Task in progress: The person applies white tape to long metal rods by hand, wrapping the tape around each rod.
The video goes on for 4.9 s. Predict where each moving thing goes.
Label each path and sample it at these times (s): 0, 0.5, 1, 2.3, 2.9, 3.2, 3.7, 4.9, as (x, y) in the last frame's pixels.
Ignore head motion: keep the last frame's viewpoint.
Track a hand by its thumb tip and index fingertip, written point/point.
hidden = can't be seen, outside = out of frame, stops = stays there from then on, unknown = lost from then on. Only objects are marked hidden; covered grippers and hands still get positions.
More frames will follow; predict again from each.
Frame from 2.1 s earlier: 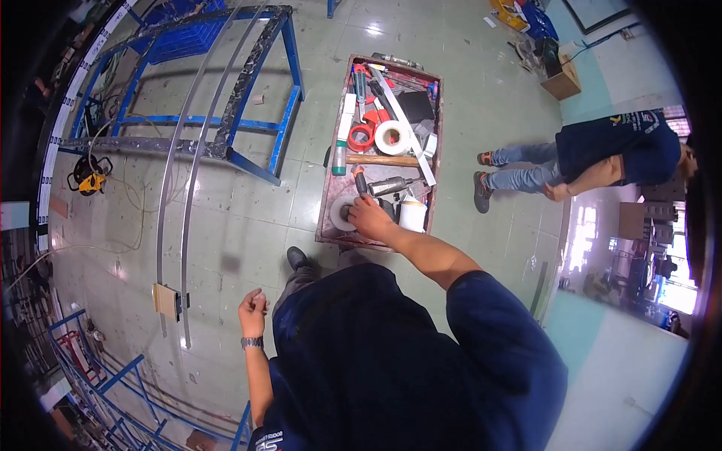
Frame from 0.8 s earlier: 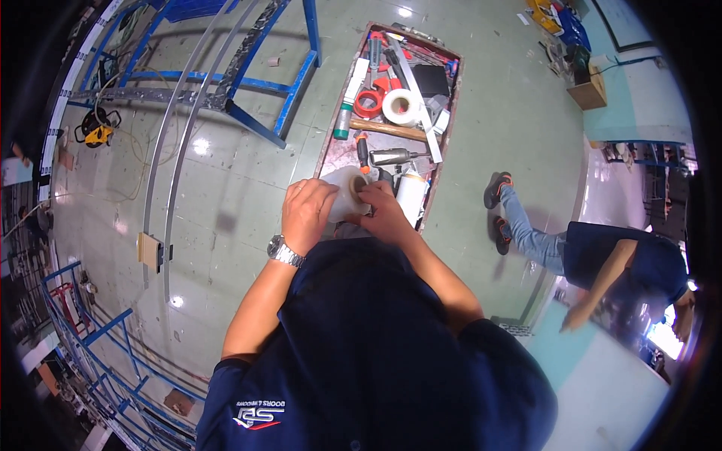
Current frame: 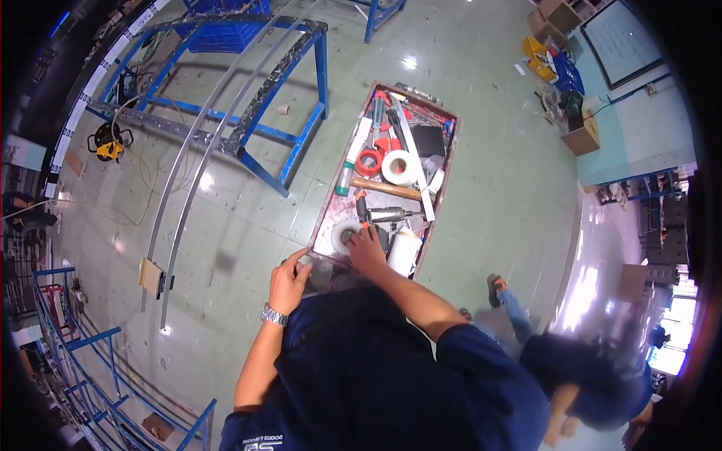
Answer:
wide roll of translucent white wrapping tape: (346, 237) (351, 238) (349, 237) (319, 238) (321, 236) (324, 237) (316, 228) (242, 269)
left hand: (310, 265)/(307, 252) (335, 247)/(333, 216) (284, 281)/(281, 288) (304, 269)/(295, 255) (304, 267)/(295, 259) (307, 263)/(299, 257) (291, 262)/(286, 261) (219, 250)/(247, 244)
right hand: (352, 256)/(352, 243) (322, 221)/(304, 221) (353, 242)/(364, 231) (336, 241)/(321, 253) (335, 238)/(319, 248) (336, 239)/(319, 245) (333, 233)/(312, 240) (255, 282)/(276, 265)

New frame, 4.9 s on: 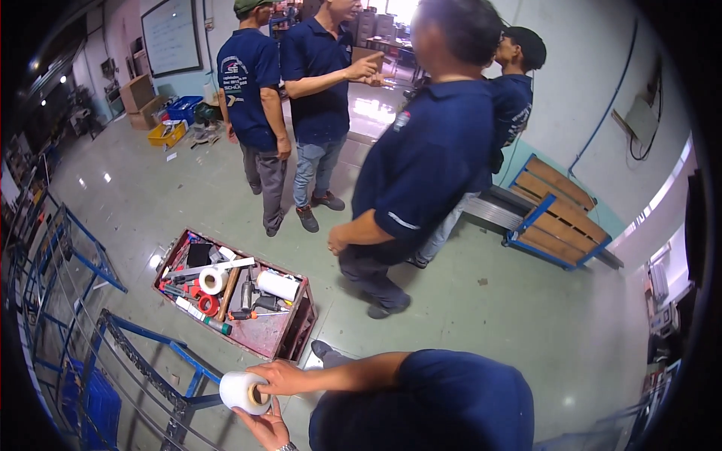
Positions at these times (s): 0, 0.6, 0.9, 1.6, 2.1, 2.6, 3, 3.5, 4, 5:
wide roll of translucent white wrapping tape: (245, 392) (238, 412) (242, 390) (257, 446) (251, 447) (249, 447) (244, 441) stops
left hand: (233, 410)/(239, 394) (232, 435)/(234, 416) (239, 426)/(240, 421) outside outside outside outside outside outside outside
right hand: (260, 388)/(248, 369) (256, 404)/(243, 392) (255, 391)/(251, 397) (267, 433)/(274, 444) (265, 435)/(272, 446) (263, 433)/(271, 440) (262, 431)/(265, 437) (263, 429)/(265, 434) stops

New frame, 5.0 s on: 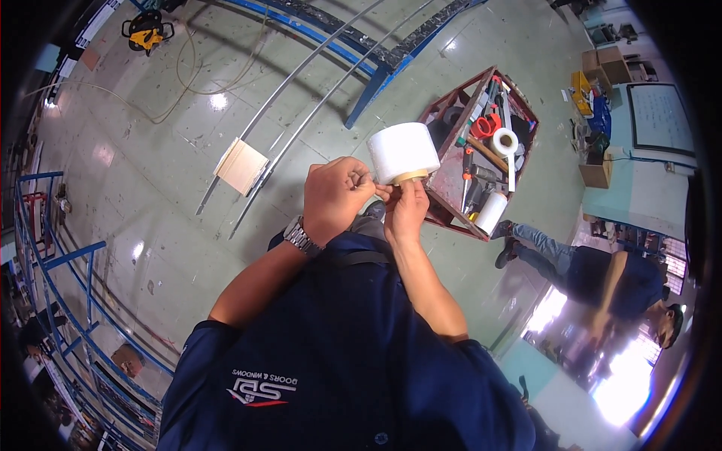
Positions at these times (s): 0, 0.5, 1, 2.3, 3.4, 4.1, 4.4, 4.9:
wide roll of translucent white wrapping tape: (404, 153) (399, 154) (393, 153) (400, 159) (417, 164) (410, 165) (410, 169) (429, 204)
left hand: (367, 180)/(364, 176) (367, 180)/(365, 172) (350, 165)/(348, 161) (378, 167)/(369, 171) (389, 155)/(386, 151) (371, 123)/(363, 125) (372, 118)/(368, 127) (371, 89)/(366, 99)
right hand: (403, 176)/(397, 170) (400, 177)/(393, 172) (400, 178)/(390, 174) (401, 180)/(386, 176) (418, 185)/(400, 187) (414, 190)/(405, 193) (416, 192)/(407, 194) (440, 206)/(420, 203)

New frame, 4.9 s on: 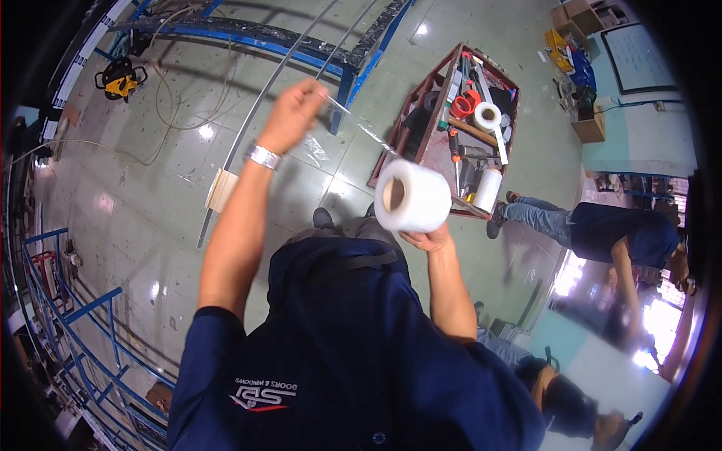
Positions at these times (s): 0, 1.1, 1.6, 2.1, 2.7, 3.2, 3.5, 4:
wide roll of translucent white wrapping tape: (413, 197) (376, 190) (369, 185) (407, 175) (328, 216) (258, 214) (259, 213) (278, 213)
left hand: (331, 97)/(328, 108) (299, 153)/(292, 140) (352, 158)/(363, 170) (379, 162)/(391, 159) (235, 187)/(240, 184) (195, 175)/(197, 176) (206, 179)/(196, 172) (225, 181)/(223, 180)
right hand: (425, 196)/(404, 197) (403, 187)/(399, 165) (380, 196)/(367, 175) (420, 167)/(413, 147) (323, 203)/(335, 206) (246, 201)/(261, 202) (251, 206)/(260, 203) (270, 210)/(279, 207)

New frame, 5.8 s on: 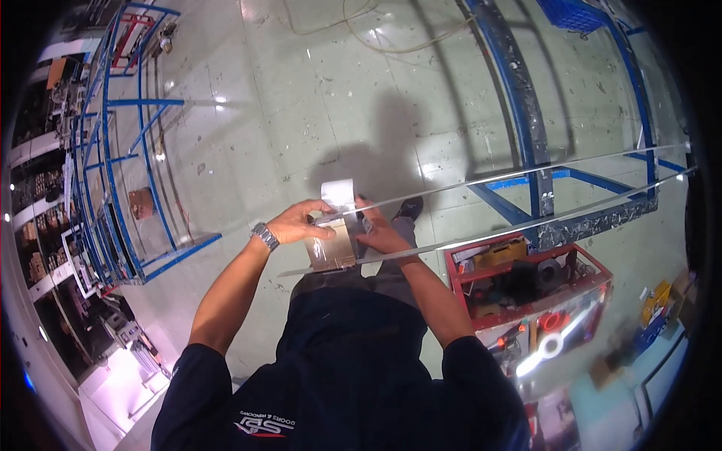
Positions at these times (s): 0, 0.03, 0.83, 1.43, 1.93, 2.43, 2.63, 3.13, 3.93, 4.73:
wide roll of translucent white wrapping tape: (338, 196) (339, 195) (336, 193) (329, 192) (326, 188) (289, 252) (326, 306) (361, 264) (355, 213) (318, 183)
left hand: (334, 236)/(334, 219) (335, 235)/(334, 218) (333, 234)/(336, 210) (331, 234)/(333, 211) (322, 240)/(326, 216) (322, 225)/(310, 176) (324, 226)/(326, 194) (321, 235)/(337, 211) (347, 208)/(359, 201) (310, 188)/(325, 189)
right hand: (355, 239)/(355, 198) (354, 239)/(356, 198) (358, 234)/(362, 194) (341, 257)/(339, 245) (322, 160)/(328, 170) (264, 210)/(293, 189) (314, 291)/(347, 263) (356, 270)/(375, 244) (360, 244)/(377, 214) (308, 188)/(319, 201)

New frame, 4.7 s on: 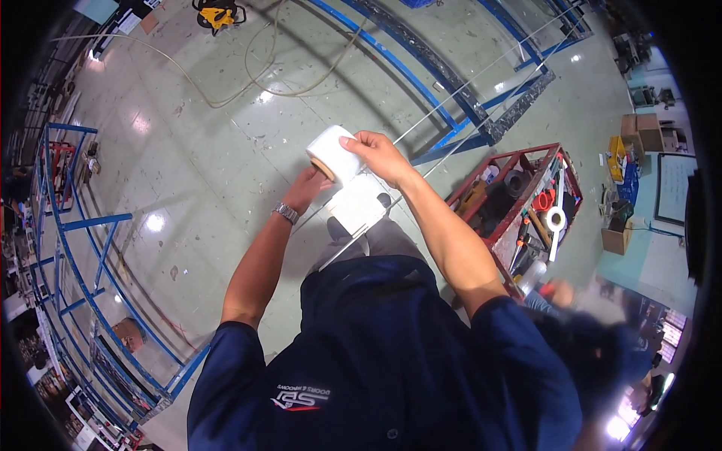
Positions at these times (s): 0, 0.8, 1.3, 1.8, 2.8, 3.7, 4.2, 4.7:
wide roll of translucent white wrapping tape: (335, 154) (366, 232) (350, 203) (307, 169) (380, 219) (349, 212) (339, 210) (325, 207)
left hand: (324, 171)/(333, 172) (339, 207)/(343, 184) (317, 222)/(323, 198) (300, 174)/(302, 172) (376, 232)/(340, 189) (324, 218)/(315, 194) (327, 218)/(334, 194) (314, 215)/(321, 199)
right hand: (343, 140)/(348, 156) (366, 228)/(365, 224) (353, 217)/(349, 212) (406, 228)/(402, 225) (360, 216)/(372, 186) (362, 213)/(359, 209) (369, 230)/(363, 226) (353, 217)/(346, 212)

